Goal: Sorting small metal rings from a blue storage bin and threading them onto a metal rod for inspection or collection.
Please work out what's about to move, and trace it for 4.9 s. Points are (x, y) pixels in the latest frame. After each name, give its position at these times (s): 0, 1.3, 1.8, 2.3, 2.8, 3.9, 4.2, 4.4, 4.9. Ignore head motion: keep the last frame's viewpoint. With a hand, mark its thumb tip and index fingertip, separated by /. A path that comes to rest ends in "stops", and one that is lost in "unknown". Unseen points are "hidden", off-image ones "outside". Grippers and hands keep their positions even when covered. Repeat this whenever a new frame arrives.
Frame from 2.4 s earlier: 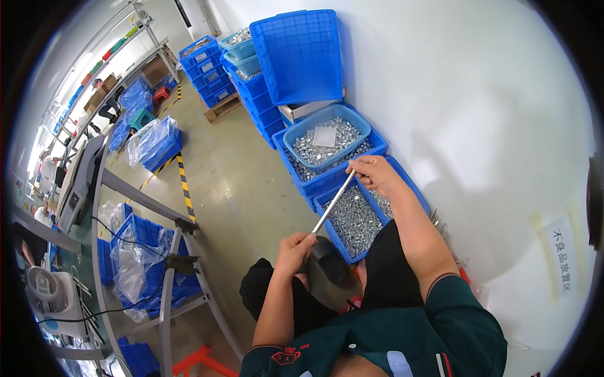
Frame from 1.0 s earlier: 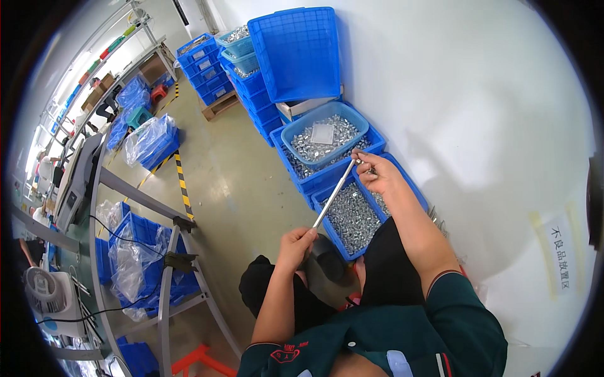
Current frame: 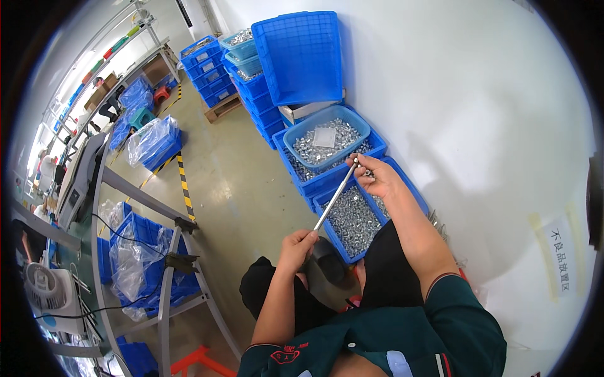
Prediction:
handful of small metal rings: (367, 173) (365, 179) (371, 173) (365, 175) (359, 184) (363, 173) (367, 172) (368, 171) (367, 176)
right hand: (360, 156)/(355, 158) (356, 164)/(352, 167) (364, 149)/(360, 158) (357, 153)/(353, 160) (343, 166)/(345, 173) (356, 160)/(351, 162) (360, 153)/(355, 160) (360, 152)/(356, 161) (356, 156)/(353, 165)

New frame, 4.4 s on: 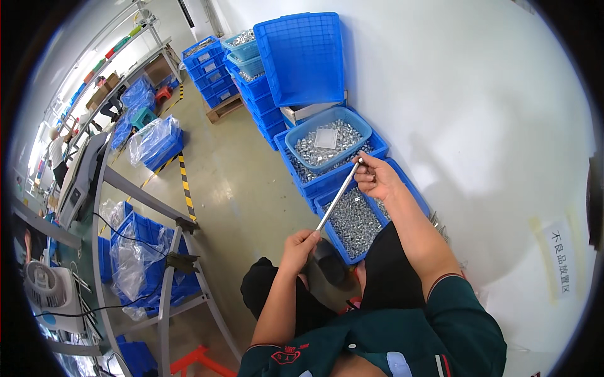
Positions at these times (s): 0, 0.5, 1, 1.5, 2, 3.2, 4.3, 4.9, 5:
handful of small metal rings: (369, 172) (368, 177) (357, 183) (363, 177) (366, 174) (361, 183) (370, 176) (376, 174) (379, 175)
right hand: (362, 153)/(358, 162) (357, 157)/(354, 166) (348, 164)/(339, 172) (357, 168)/(354, 164) (359, 159)/(356, 160) (353, 164)/(345, 169) (356, 162)/(358, 165) (365, 158)/(360, 162) (367, 159)/(360, 161)

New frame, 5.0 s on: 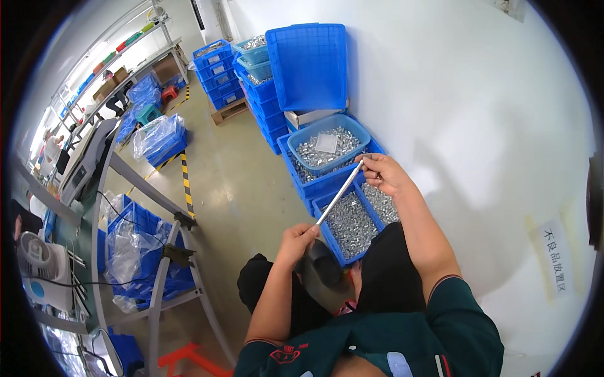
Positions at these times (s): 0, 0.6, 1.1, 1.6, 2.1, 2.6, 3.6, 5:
metal rod with wrapped handle: (335, 200) (350, 195) (370, 209) (359, 229) (334, 214) (328, 219) (327, 211) (323, 216)
handful of small metal rings: (376, 173) (380, 211) (369, 234) (389, 208) hidden hidden hidden hidden
left hand: (316, 226)/(318, 235) (340, 217)/(342, 226) (364, 226)/(362, 232) (345, 247)/(344, 253) (324, 237)/(328, 243) (316, 244)/(319, 250) (317, 236)/(322, 242) (312, 241)/(319, 246)
right hand: (365, 158)/(358, 160) (367, 203)/(365, 209) (366, 218)/(366, 227) (391, 199)/(385, 204) (356, 229)/(359, 232) (349, 232)/(355, 226) (350, 211)/(346, 216) (353, 227)/(351, 223)

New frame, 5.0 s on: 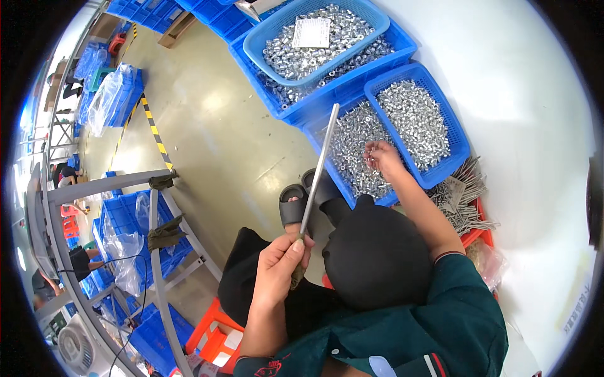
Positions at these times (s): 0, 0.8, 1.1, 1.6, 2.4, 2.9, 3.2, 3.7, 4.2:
metal rod with wrapped handle: (314, 186) (311, 185) (308, 185) (310, 185) (316, 186) (315, 185) (310, 185) (306, 185) (301, 185)
small bunch of metal rings: (374, 157) (370, 166) (375, 172) hidden hidden hidden hidden (355, 166) hidden
right hand: (369, 151)/(365, 145) (367, 157)/(364, 156) (373, 168)/(370, 163) (358, 162)/(358, 159) (365, 153)/(366, 155) (359, 156)/(358, 156) (354, 166)/(355, 163) (355, 162)/(349, 158) (325, 136)/(325, 134)

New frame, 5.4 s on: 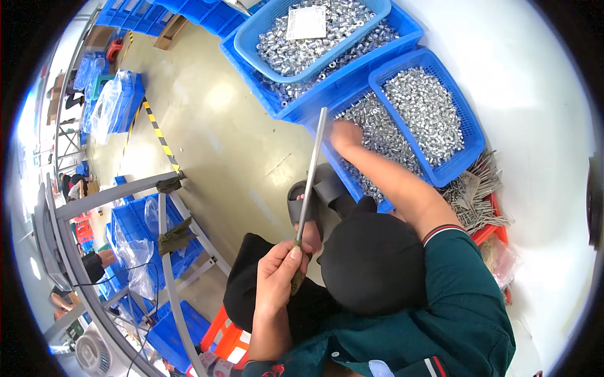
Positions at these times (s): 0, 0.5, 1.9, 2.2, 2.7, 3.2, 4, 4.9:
metal rod with wrapped handle: (309, 188) (312, 185) (306, 186) (330, 170) (346, 117) (346, 123) (325, 190) (326, 202)
small bunch of metal rings: hidden hidden (453, 283) (455, 302) (515, 373) outside hidden hidden
left hand: (296, 248)/(309, 248) (298, 245)/(309, 246) (293, 220)/(302, 222) (310, 204)/(315, 204) (315, 149)/(310, 174) (306, 171)/(303, 189) (311, 221)/(304, 229) (313, 250)/(324, 251)
right hand: (330, 130)/(334, 130) (332, 133)/(333, 131) (457, 277)/(455, 274) (459, 296)/(458, 294) (521, 372)/(518, 373) outside outside (550, 302)/(556, 293)

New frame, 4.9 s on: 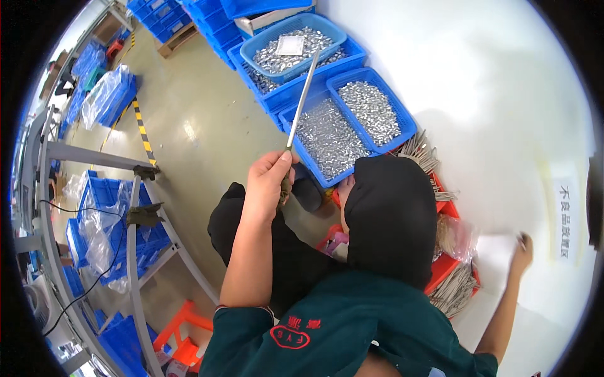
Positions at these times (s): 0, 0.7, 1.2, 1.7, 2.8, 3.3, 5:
metal rod with wrapped handle: (298, 113) (276, 125) (279, 128) (281, 125) (282, 126) (279, 127) (281, 121)
left hand: (287, 153)/(294, 162) (268, 161)/(278, 168) (270, 164)/(278, 171) (274, 160)/(282, 167) (273, 162)/(281, 168) (269, 166)/(278, 173) (272, 161)/(281, 166)
right hand: (521, 244)/(524, 234) (334, 169)/(340, 151) (311, 152)/(317, 146) (332, 132)/(322, 133) (332, 127)/(318, 132) (350, 126)/(330, 131) (327, 135)/(325, 142)

